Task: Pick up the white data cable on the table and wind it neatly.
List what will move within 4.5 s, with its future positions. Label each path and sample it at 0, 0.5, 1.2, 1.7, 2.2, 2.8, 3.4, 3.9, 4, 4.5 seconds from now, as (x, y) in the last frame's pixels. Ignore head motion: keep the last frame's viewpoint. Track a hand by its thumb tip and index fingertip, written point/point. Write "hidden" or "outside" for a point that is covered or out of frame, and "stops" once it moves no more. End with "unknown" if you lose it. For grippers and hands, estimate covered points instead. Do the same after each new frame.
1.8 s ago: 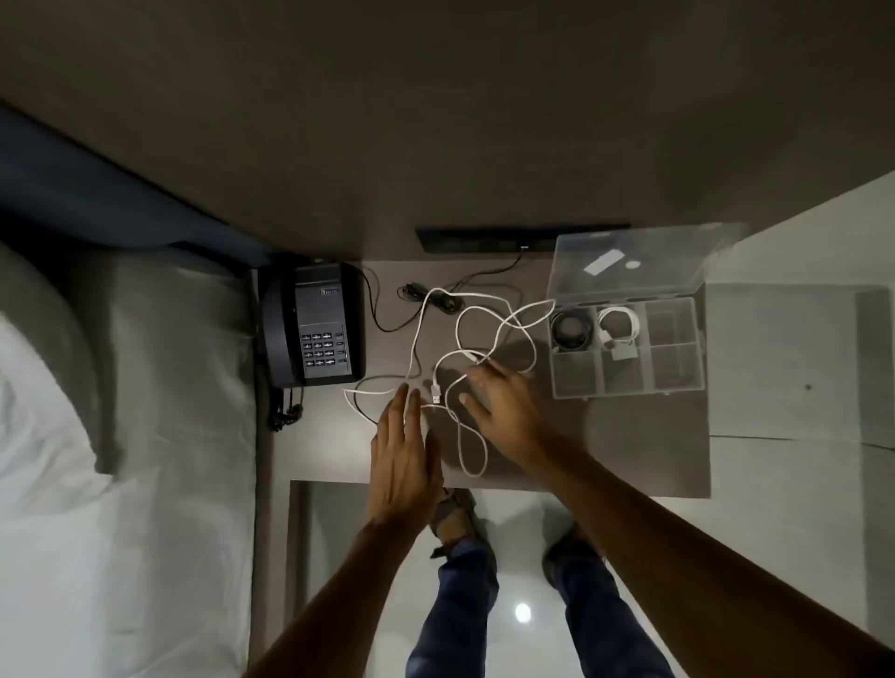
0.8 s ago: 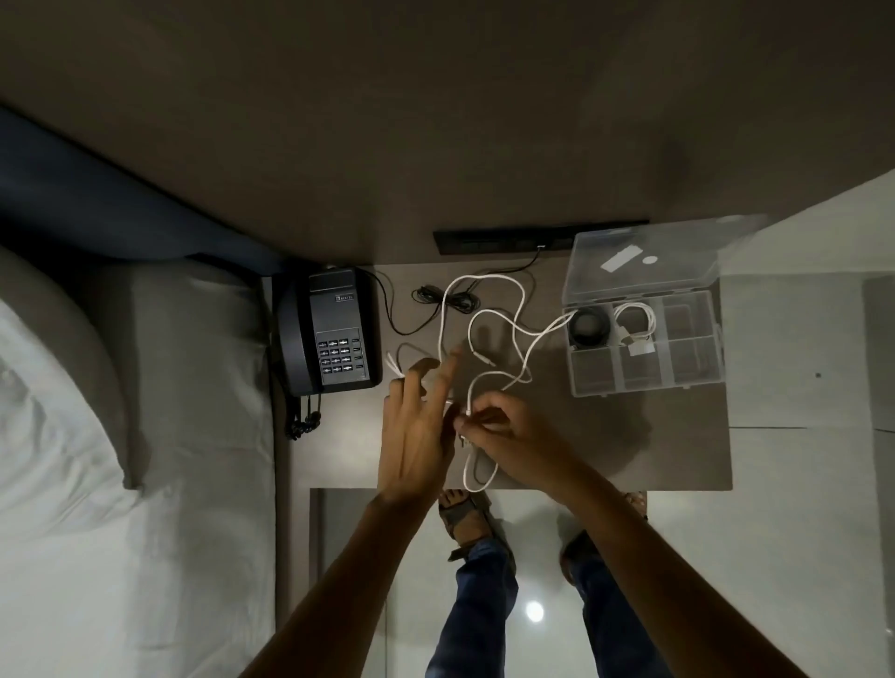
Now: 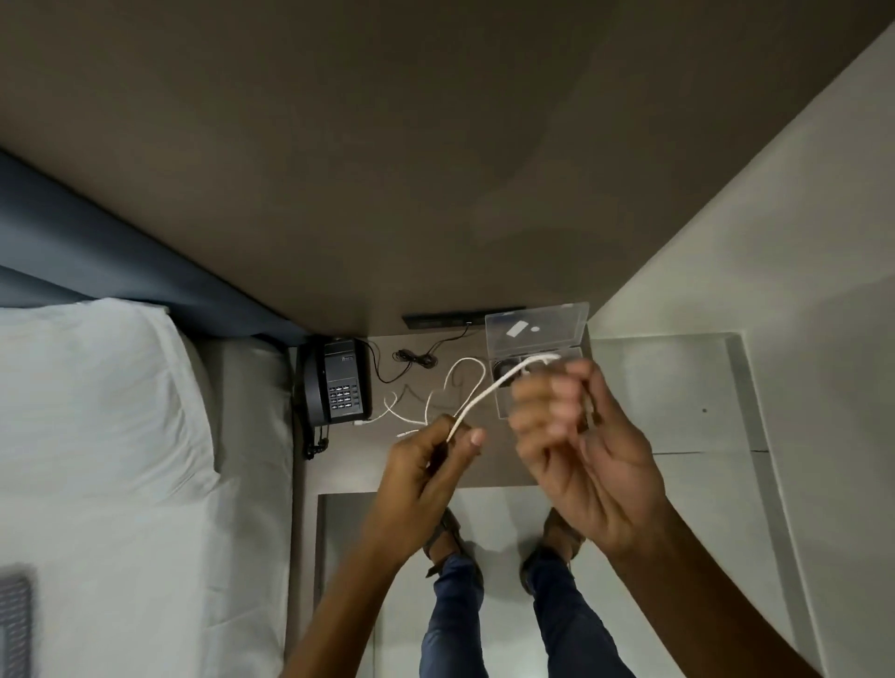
white data cable: (482, 393) (496, 451) (613, 400) (599, 493) (779, 324) (798, 436) (639, 618) (781, 355) (773, 349) (682, 472)
left hand: (476, 434)/(478, 454) (498, 438)/(490, 451) (562, 462)/(552, 502) (634, 401)/(536, 467) (662, 510)/(643, 535) (666, 458)/(642, 559) (646, 388)/(484, 463) (661, 512)/(701, 550) (669, 525)/(712, 528) (688, 477)/(606, 396)
right hand: (538, 368)/(518, 366) (521, 467)/(486, 449) (694, 334)/(595, 311) (648, 539)/(592, 629) (784, 352)/(695, 339) outside (684, 647)/(575, 663) outside/(857, 250) (886, 317)/(765, 262) (758, 445)/(658, 395)

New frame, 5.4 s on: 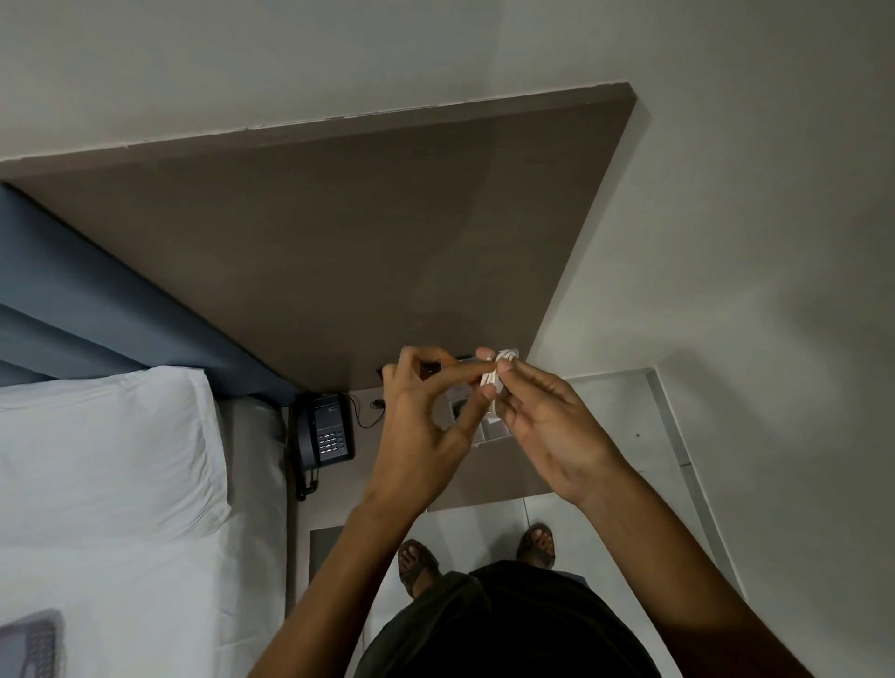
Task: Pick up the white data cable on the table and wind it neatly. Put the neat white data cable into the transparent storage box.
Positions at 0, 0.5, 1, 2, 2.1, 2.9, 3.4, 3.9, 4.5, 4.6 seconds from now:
white data cable: (495, 377) (470, 400) (425, 446) (513, 416) (522, 416) (514, 395) stops
left hand: (485, 391)/(493, 366) (462, 400)/(464, 374) (408, 397)/(446, 417) (500, 410)/(505, 401) (509, 410)/(512, 403) (505, 389)/(503, 390) stops
right hand: (503, 369)/(477, 359) (481, 383)/(458, 374) (448, 415)/(416, 405) (532, 403)/(509, 423) (541, 403)/(523, 417) (523, 390)/(521, 391) (523, 402)/(522, 397) (513, 402)/(516, 400) (508, 398)/(518, 396) (508, 397)/(520, 393)

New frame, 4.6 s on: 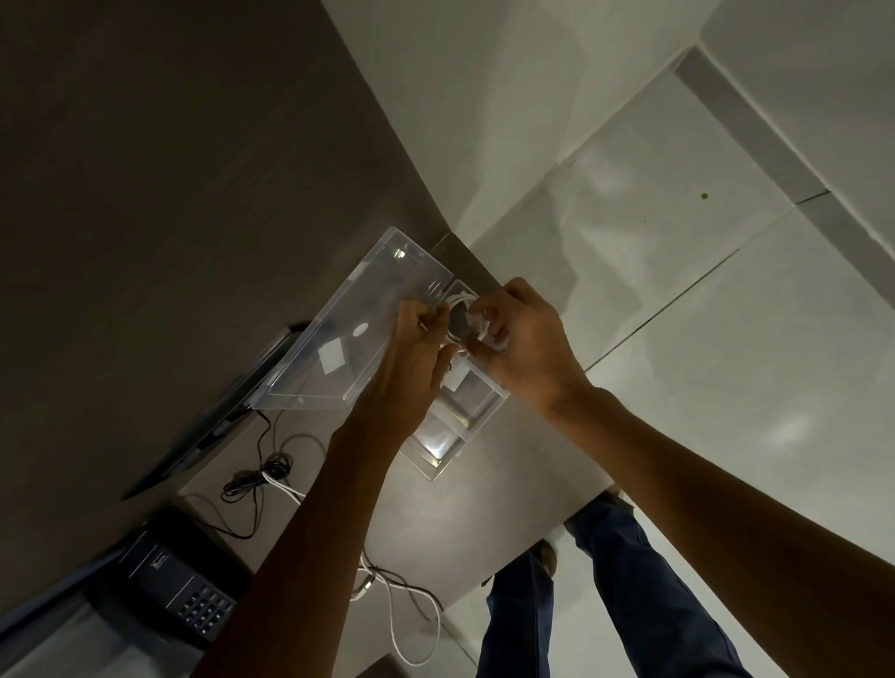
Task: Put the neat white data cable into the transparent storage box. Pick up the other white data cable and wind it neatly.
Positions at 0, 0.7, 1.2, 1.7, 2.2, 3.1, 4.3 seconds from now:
white data cable: (372, 573) (372, 573) (372, 573) (372, 573) (372, 573) (261, 606) (253, 662)
left hand: (441, 327)/(438, 323) (456, 328)/(441, 320) (456, 355)/(446, 346) (456, 338)/(434, 328) (463, 326)/(445, 325) (376, 518)/(371, 514) (320, 670)/(317, 649)
right hand: (458, 339)/(479, 308) (470, 316)/(487, 296) (474, 308)/(495, 286) (475, 310)/(494, 295) (477, 326)/(498, 292) (417, 533)/(412, 500) outside

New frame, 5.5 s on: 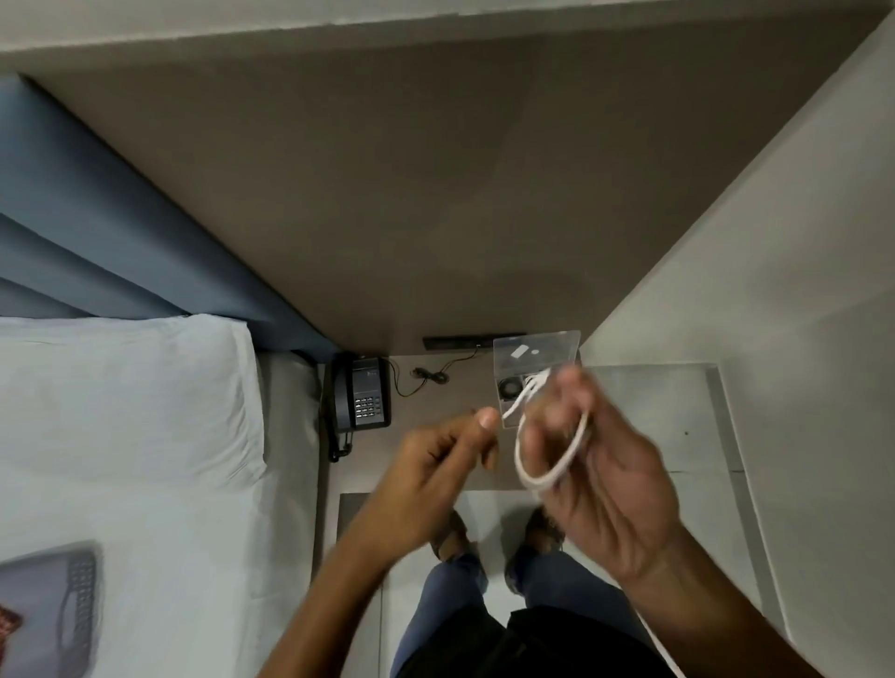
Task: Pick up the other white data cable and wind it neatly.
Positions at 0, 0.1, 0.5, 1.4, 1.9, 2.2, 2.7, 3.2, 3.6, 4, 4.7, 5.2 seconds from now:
white data cable: (543, 440) (543, 413) (536, 521) (609, 433) (685, 377) (689, 342) (676, 444) (623, 393) (598, 449) (582, 472) (609, 476) (585, 485)
left hand: (498, 431)/(499, 468) (519, 466)/(525, 488) (542, 435)/(502, 465) (601, 406)/(530, 401) (614, 419)/(614, 447) (593, 450)/(585, 461) (597, 425)/(601, 446) (562, 428)/(573, 421) (571, 405)/(550, 373) (559, 405)/(588, 380) (570, 447)/(601, 471) (538, 465)/(557, 453)
right hand: (545, 373)/(500, 364) (587, 331)/(537, 308) (546, 492)/(528, 546) (608, 448)/(565, 461) (728, 328)/(698, 298) (662, 363)/(628, 326) (677, 413)/(639, 412) (600, 411)/(566, 426) (605, 421)/(542, 436) (587, 431)/(590, 490) (612, 418)/(641, 471) (595, 420)/(610, 489)

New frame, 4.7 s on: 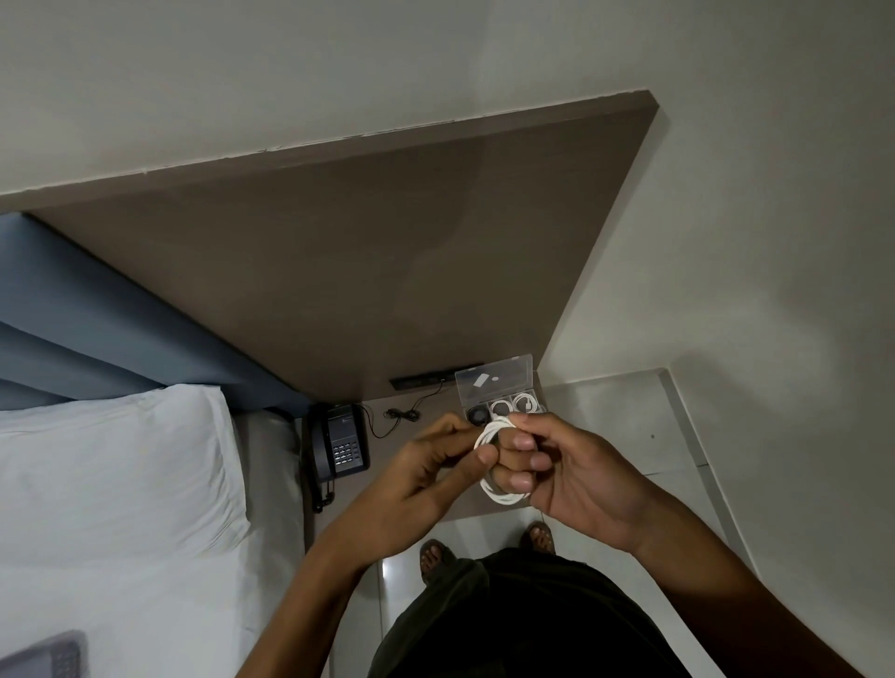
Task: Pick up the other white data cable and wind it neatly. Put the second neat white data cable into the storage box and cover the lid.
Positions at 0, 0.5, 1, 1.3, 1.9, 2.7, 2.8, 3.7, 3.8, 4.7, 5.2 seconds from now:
white data cable: (502, 460) (494, 470) (464, 482) (476, 487) (524, 463) (526, 434) stops
left hand: (479, 445)/(507, 461) (463, 466)/(478, 454) (445, 465)/(470, 475) (470, 459)/(490, 469) (536, 432)/(528, 450) (532, 420)/(528, 418) (531, 423)/(528, 421) (536, 430)/(530, 426) (536, 429)/(532, 425) (531, 424)/(521, 418) (502, 386)/(485, 372)
right hand: (508, 418)/(527, 453) (495, 421)/(512, 472) (463, 442)/(464, 494) (503, 457)/(494, 460) (551, 430)/(544, 429) (546, 419)/(549, 416) (546, 419)/(550, 417) (539, 428)/(553, 424) (539, 427)/(556, 424) (546, 424)/(551, 427) (548, 430)/(551, 430)

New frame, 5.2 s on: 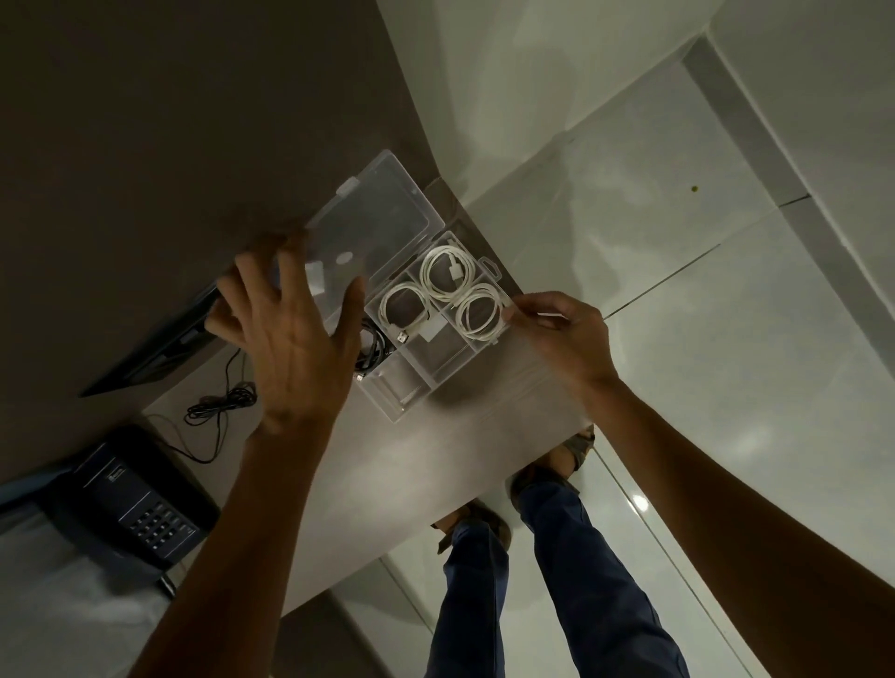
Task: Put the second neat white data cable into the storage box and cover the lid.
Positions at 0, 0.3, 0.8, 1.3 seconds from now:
transparent storage box with hinged lid: (385, 287) (424, 313) (410, 318) (406, 317)
left hand: (349, 278)/(290, 259) (424, 362)/(411, 342) (414, 407)/(420, 371) (412, 400)/(404, 358)
right hand: (511, 313)/(518, 304) (514, 314)/(520, 309) (486, 347)/(482, 297) (494, 353)/(462, 317)

